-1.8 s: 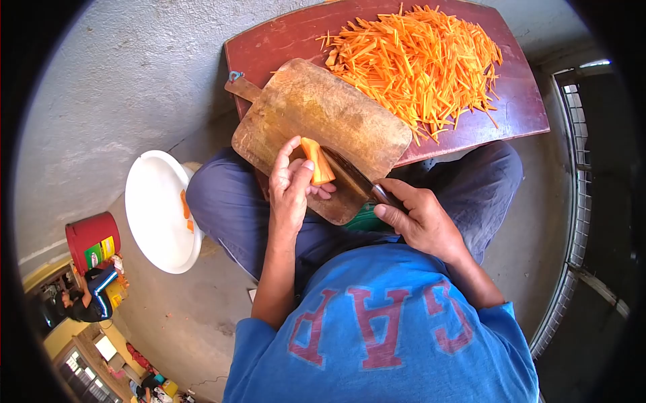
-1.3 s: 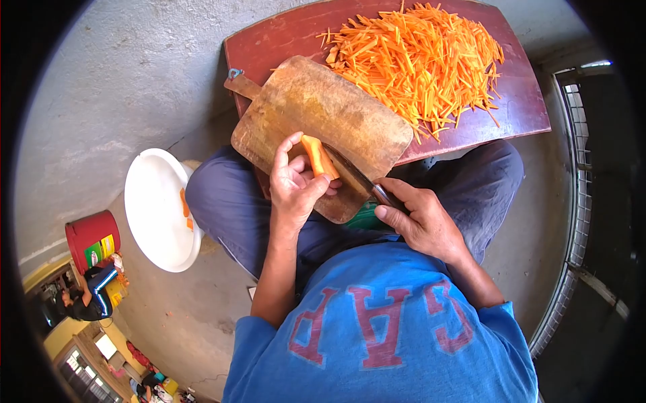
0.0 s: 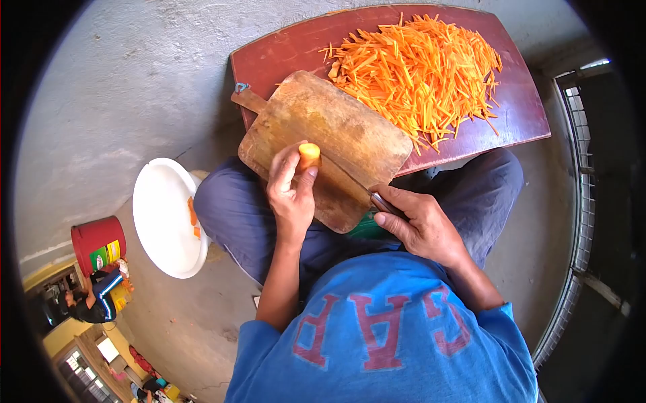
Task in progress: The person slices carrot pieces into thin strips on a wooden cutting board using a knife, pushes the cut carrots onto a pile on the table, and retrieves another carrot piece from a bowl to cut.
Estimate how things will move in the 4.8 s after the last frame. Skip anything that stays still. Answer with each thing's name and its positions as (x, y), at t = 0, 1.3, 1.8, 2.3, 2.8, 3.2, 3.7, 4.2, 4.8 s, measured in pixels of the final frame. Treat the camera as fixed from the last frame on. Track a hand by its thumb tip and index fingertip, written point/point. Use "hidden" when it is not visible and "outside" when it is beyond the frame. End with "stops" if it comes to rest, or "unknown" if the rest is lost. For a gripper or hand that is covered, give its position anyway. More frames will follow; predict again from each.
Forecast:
kitchen knife: (363, 188) (354, 193) (346, 192) (334, 173) (341, 177) (332, 184) (339, 168) (334, 172) (336, 162)
right hand: (375, 219)/(372, 189) (368, 230)/(367, 195) (364, 230)/(359, 195) (352, 203)/(351, 182) (362, 213)/(360, 184) (359, 223)/(351, 187) (357, 200)/(355, 178) (353, 205)/(353, 179) (354, 189)/(349, 168)

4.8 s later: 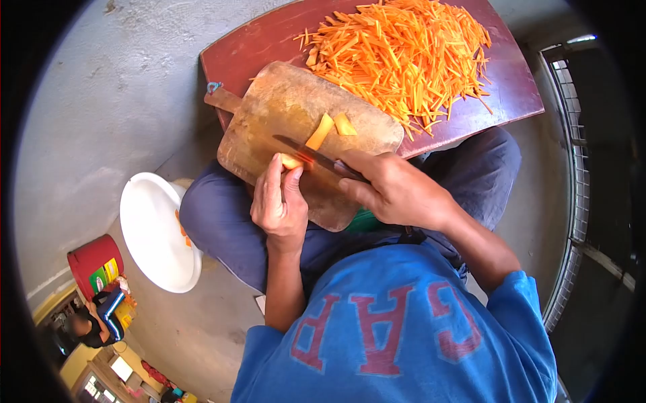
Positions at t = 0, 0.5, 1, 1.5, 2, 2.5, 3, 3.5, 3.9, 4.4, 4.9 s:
kitchen knife: (323, 160) (327, 180) (312, 171) (310, 161) (316, 173) (316, 172) (316, 171) (320, 175) (315, 175) (323, 175) (324, 174)
right hand: (346, 188)/(339, 164) (363, 222)/(354, 191) (338, 202)/(335, 177) (337, 191)/(327, 164) (351, 210)/(345, 183) (350, 206)/(340, 176) (353, 207)/(336, 166) (355, 213)/(345, 178) (342, 209)/(349, 188) (354, 205)/(348, 180) (360, 209)/(349, 178)

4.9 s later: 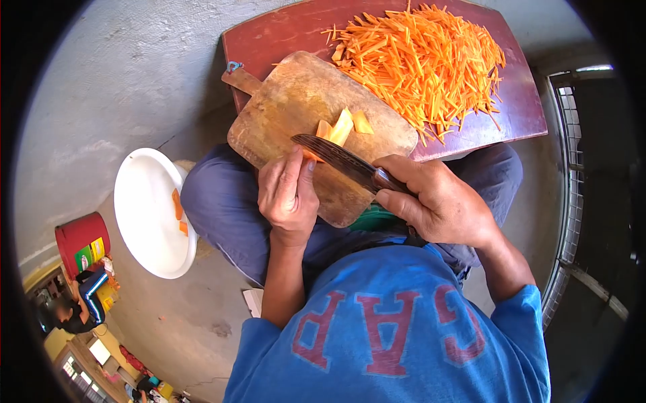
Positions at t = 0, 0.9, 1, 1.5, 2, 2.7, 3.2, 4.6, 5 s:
kitchen knife: (350, 165) (341, 166) (340, 166) (347, 151) (410, 165) (393, 184) (400, 166) (424, 158) (361, 124)
carrot piece: (312, 156) (307, 155) (307, 155) (312, 147) (323, 135) (284, 127) (323, 152) (333, 177) (345, 174)
small carrot offcut: (362, 123) (362, 123) (362, 123) (362, 123) (362, 123) (362, 123) (362, 123) (362, 123) (340, 124)
bunch of carrot slices: (338, 128) (338, 128) (338, 128) (338, 128) (338, 128) (338, 128) (335, 127) (283, 107) (283, 107)
left hand: (310, 162)/(299, 144) (309, 161)/(299, 146) (308, 160)/(298, 147) (322, 161)/(301, 133) (335, 149)/(319, 114) (291, 126)/(289, 106) (313, 147)/(316, 125) (338, 188)/(332, 155) (334, 185)/(342, 159)
right hand: (383, 204)/(374, 173) (372, 203)/(361, 173) (367, 197)/(358, 172) (370, 181)/(374, 170) (434, 200)/(432, 187) (417, 217)/(413, 195) (421, 200)/(423, 187) (444, 190)/(437, 166) (381, 153)/(380, 140)

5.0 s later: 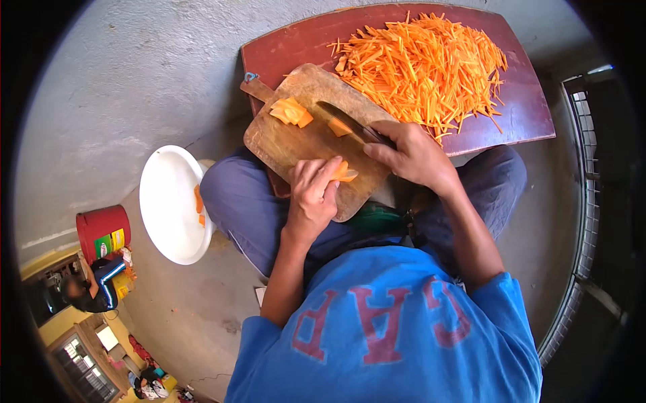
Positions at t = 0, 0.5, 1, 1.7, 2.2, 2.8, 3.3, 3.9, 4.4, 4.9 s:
kitchen knife: (353, 125) (371, 146) (391, 179) (368, 170) (369, 186) (374, 181) (366, 163) (372, 168) (371, 170) (367, 168)
carrot piece: (342, 171) (342, 162) (340, 161) (317, 154) (313, 177) (333, 156) (333, 144) (339, 144) (339, 147) (341, 149)
small carrot offcut: (339, 127) (331, 116) (325, 108) stops
long carrot slice: (349, 175) (341, 169) (341, 169) (341, 169) (331, 164) (311, 134) stops
left hand: (333, 181)/(339, 157) (338, 175)/(338, 155) (335, 177)/(335, 153) (324, 162)/(313, 139) (316, 176)/(307, 165) (332, 156)/(321, 139) (329, 145)/(324, 131) (335, 148)/(330, 140) stops
right hand: (371, 151)/(372, 139) (387, 170)/(385, 152) (409, 211)/(410, 194) (383, 198)/(383, 180) (399, 214)/(394, 194) (389, 208)/(384, 185) (376, 185)/(378, 168) (382, 197)/(386, 179) (383, 202)/(391, 185) (383, 202)/(381, 176)

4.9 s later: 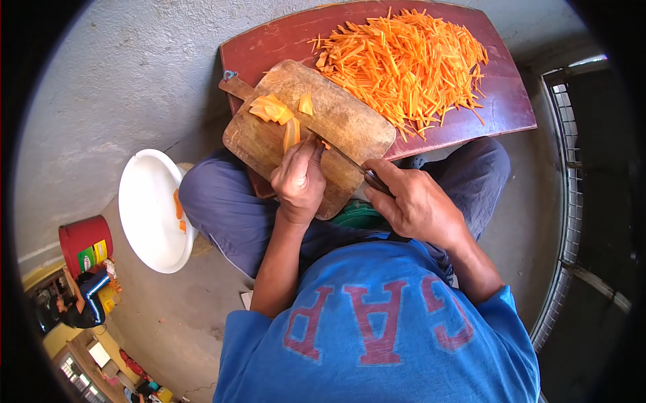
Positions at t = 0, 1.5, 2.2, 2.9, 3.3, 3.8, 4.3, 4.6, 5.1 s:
kitchen knife: (352, 162) (354, 152) (351, 151) (344, 151) (354, 131) (373, 143) (364, 133) (327, 105) (366, 129)
carrot piece: (324, 144) (322, 140) (321, 141) (321, 138) (324, 135) (333, 141) (344, 169) (340, 159) (334, 128)
left hand: (319, 146)/(314, 136) (319, 144)/(314, 132) (318, 144)/(314, 132) (323, 143)/(316, 131) (325, 145)/(315, 127) (327, 154)/(325, 129) (342, 182)/(339, 157) (338, 172)/(334, 150) (336, 140)/(325, 125)
right hand: (370, 196)/(367, 170) (372, 183)/(369, 162) (367, 183)/(366, 165) (357, 176)/(368, 169) (368, 153)/(372, 157) (384, 167)/(395, 175) (399, 144)/(392, 131) (362, 107)/(350, 98) (390, 155)/(382, 137)

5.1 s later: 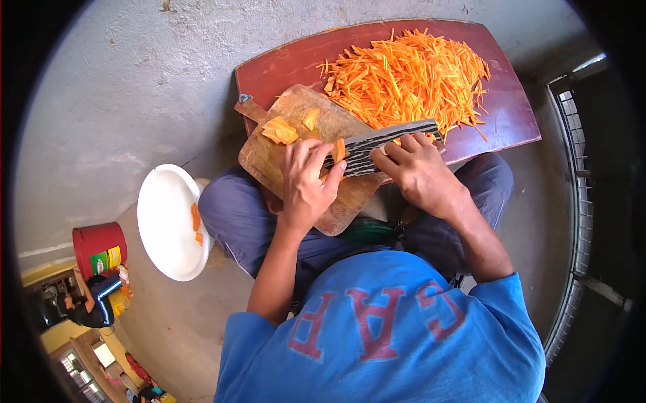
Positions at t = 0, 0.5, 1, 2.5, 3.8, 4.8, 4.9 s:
kitchen knife: (368, 151) (361, 155) (380, 164) (376, 156) (337, 155) (380, 165) (383, 165)
carrot piece: (338, 151) (329, 182) (329, 182) (295, 145) (292, 160) (342, 170) (342, 170)
left hand: (341, 162)/(331, 148) (309, 144)/(309, 135) (311, 145)/(311, 129) (290, 154)/(287, 138) (288, 161)/(281, 150) (319, 149)/(321, 136) (317, 142)/(317, 134)
right hand: (392, 175)/(383, 159) (388, 178)/(376, 160) (403, 185)/(401, 165) (394, 191)/(392, 166) (374, 171)/(357, 151) (398, 192)/(396, 166) (399, 191)/(398, 165)

